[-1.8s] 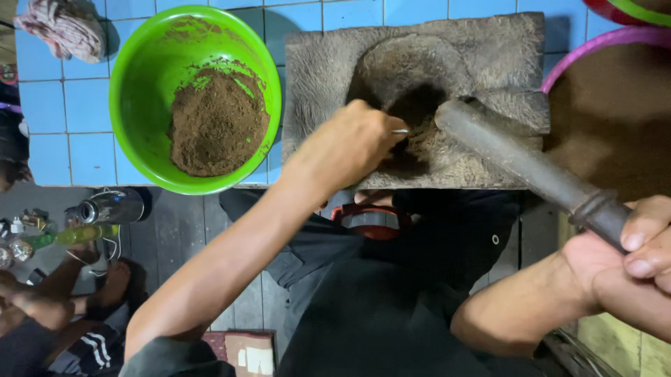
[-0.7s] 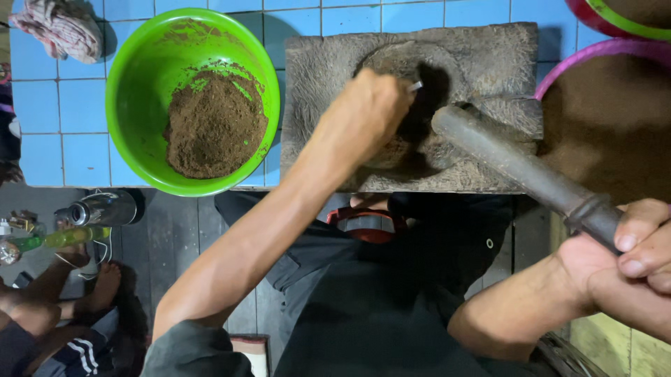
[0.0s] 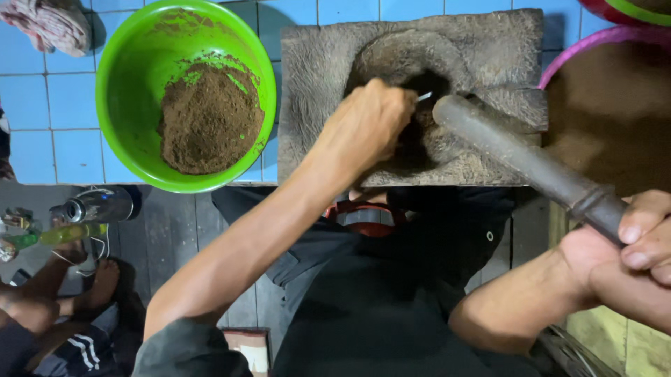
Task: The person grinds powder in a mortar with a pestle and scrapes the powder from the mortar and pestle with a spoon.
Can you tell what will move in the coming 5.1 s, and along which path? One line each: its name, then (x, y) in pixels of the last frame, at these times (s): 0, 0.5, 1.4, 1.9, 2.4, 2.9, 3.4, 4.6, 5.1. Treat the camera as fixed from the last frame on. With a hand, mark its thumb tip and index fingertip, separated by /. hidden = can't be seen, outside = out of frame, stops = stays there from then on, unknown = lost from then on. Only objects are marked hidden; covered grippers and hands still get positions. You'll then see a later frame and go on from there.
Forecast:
long dark pestle: (549, 176) (548, 176) (545, 173) (544, 175) (547, 164) (444, 128) (438, 104) (411, 112) (445, 117)
metal spoon: (420, 98) (399, 71) (408, 111) (376, 102) (395, 101) (367, 77) (364, 70) (357, 71) (359, 67)
left hand: (395, 98)/(397, 117) (395, 76)/(378, 107) (406, 108)/(396, 128) (386, 102)/(391, 102) (387, 106)/(379, 119) (370, 76)/(378, 63) (367, 71)/(375, 59) (360, 71)/(369, 58) (359, 71)/(367, 60)
right hand: (624, 247)/(651, 281) outside/(644, 284) (643, 235)/(650, 268) (630, 241)/(653, 270) outside/(651, 244) (517, 93)/(514, 123) (509, 43)/(508, 86) (489, 67)/(482, 89) (537, 87)/(511, 142)

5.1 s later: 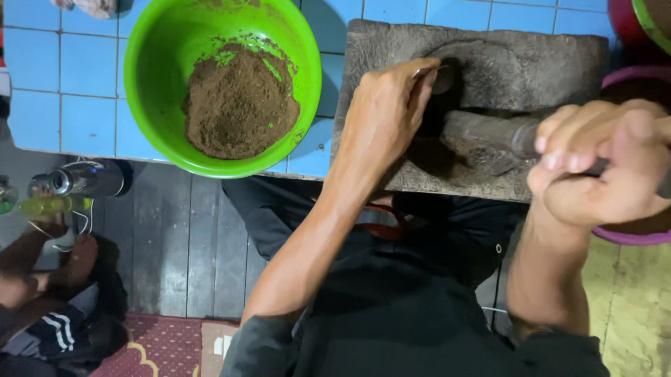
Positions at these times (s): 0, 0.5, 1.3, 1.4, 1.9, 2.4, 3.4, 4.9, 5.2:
long dark pestle: (519, 137) (562, 173) (596, 196) (593, 197) (591, 197) (589, 199) (578, 198) stops
metal spoon: (428, 73) (438, 76) (456, 113) (462, 132) (466, 78) (467, 92) (454, 109) (443, 101) (434, 103)
left hand: (429, 78)/(437, 67) (440, 83)/(449, 71) (470, 123)/(475, 116) (461, 133)/(470, 131) (460, 91)/(438, 109) (489, 100)/(490, 94) (461, 118)/(426, 136) (463, 89)/(466, 78) (453, 89)/(459, 82)
right hand: (633, 122)/(584, 169) (579, 201)/(638, 220) outside outside outside/(667, 294) outside outside/(660, 300) outside/(661, 302) outside/(659, 300)

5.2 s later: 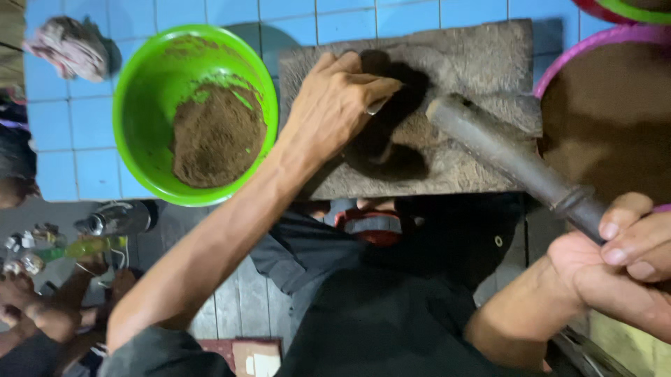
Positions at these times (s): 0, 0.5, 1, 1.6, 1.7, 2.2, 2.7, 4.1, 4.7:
long dark pestle: (540, 180) (538, 182) (539, 179) (542, 179) (543, 179) (542, 180) (540, 179) (528, 165) (405, 109)
metal spoon: (373, 109) (380, 103) (389, 149) (399, 75) (391, 77) (403, 102) (380, 134) (388, 103) (358, 66)
left hand: (385, 94)/(394, 85) (374, 106)/(371, 128) (392, 150)/(399, 133) (393, 93)/(385, 108) (388, 94)/(376, 113) (390, 97)/(403, 96) (386, 134)/(353, 142) (373, 107)/(372, 119) (359, 65)/(362, 74)
right hand: outside/(636, 280) (652, 251)/(643, 287) outside/(642, 288) outside/(650, 292) outside/(649, 287) outside/(647, 287) outside/(644, 285) (553, 202)/(581, 251) (459, 44)/(465, 81)

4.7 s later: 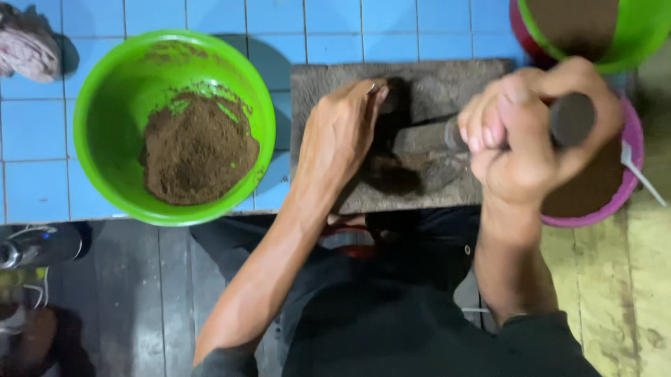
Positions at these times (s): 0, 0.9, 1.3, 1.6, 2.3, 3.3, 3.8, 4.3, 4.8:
long dark pestle: (455, 134) (431, 138) (415, 136) (501, 177) (539, 211) (535, 208) (531, 208) (526, 206) (520, 204)
metal spoon: (377, 92) (380, 96) (379, 101) (383, 105) (425, 144) (424, 134) (419, 86) (408, 160) (393, 122)
left hand: (382, 91)/(377, 99) (374, 110)/(367, 120) (372, 110)/(373, 113) (379, 106)/(384, 103) (399, 137)/(397, 149) (401, 128)/(397, 143) (411, 101)/(396, 118) (390, 146)/(385, 172) (365, 148)/(371, 154)
right hand: (512, 84)/(512, 114) (472, 92)/(482, 120) (441, 86)/(460, 102) (508, 197)/(575, 218) (670, 320)/(618, 286) (663, 320)/(611, 290) (657, 299)/(615, 287) (636, 277)/(604, 276) (622, 288)/(595, 276)

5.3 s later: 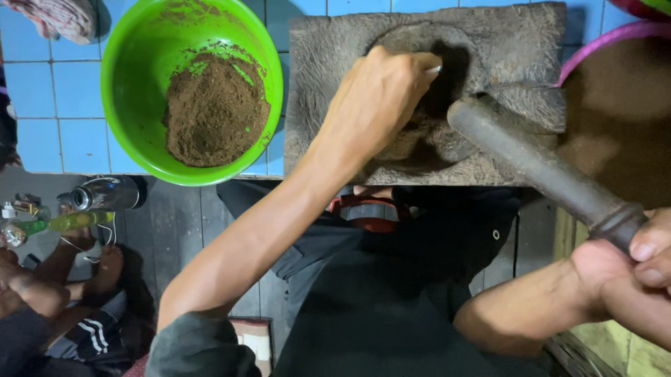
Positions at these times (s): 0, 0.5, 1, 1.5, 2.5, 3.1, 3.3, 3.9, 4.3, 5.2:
long dark pestle: (566, 185) (569, 188) (571, 186) (569, 187) (527, 143) (463, 89) (429, 113) (469, 116) (459, 122) (570, 160)
metal spoon: (433, 70) (419, 124) (433, 95) (428, 98) (383, 70) (381, 65) (387, 65) (395, 68) (394, 76) (390, 76)
left hand: (419, 75)/(420, 87) (404, 135)/(409, 132) (427, 99)/(423, 122) (405, 113)/(403, 127) (390, 78)/(399, 61) (386, 73)/(398, 58) (390, 74)/(402, 55) (394, 76)/(413, 65) (399, 77)/(407, 67) (396, 77)/(402, 67)
right hand: outside/(654, 285) outside/(659, 293) (639, 263)/(664, 299) (631, 263)/(662, 295) (555, 147)/(601, 177) (541, 31)/(529, 76) (464, 56)/(475, 99) (517, 58)/(522, 121) (487, 64)/(496, 119) outside

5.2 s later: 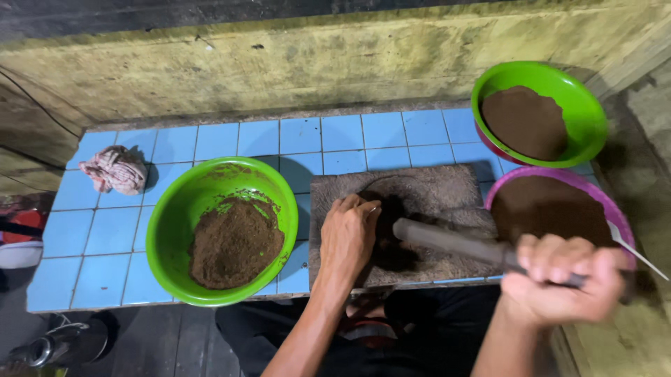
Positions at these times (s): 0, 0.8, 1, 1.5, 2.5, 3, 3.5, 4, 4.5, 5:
long dark pestle: (493, 251) (514, 256) (513, 254) (509, 257) (418, 228) (407, 221) (400, 221) (400, 211) (489, 241) (513, 247)
metal spoon: (372, 209) (385, 198) (387, 207) (400, 214) (366, 206) (364, 205) (361, 207) (361, 202) (361, 203) (347, 211)
left hand: (377, 210)/(379, 204) (386, 203)/(380, 217) (389, 210)/(379, 228) (384, 231)/(389, 223) (366, 204)/(370, 199) (366, 205)/(370, 198) (363, 203)/(367, 197) (365, 201)/(368, 195) (362, 202)/(365, 201) (346, 211)/(351, 197)
right hand: (601, 259)/(572, 274) (620, 296)/(596, 293) (613, 290)/(594, 292) (597, 287)/(581, 295) (452, 207)/(453, 224) (430, 190)/(438, 204) (413, 187)/(427, 199) (416, 177)/(426, 185) (586, 255)/(570, 257) (603, 263)/(601, 280)

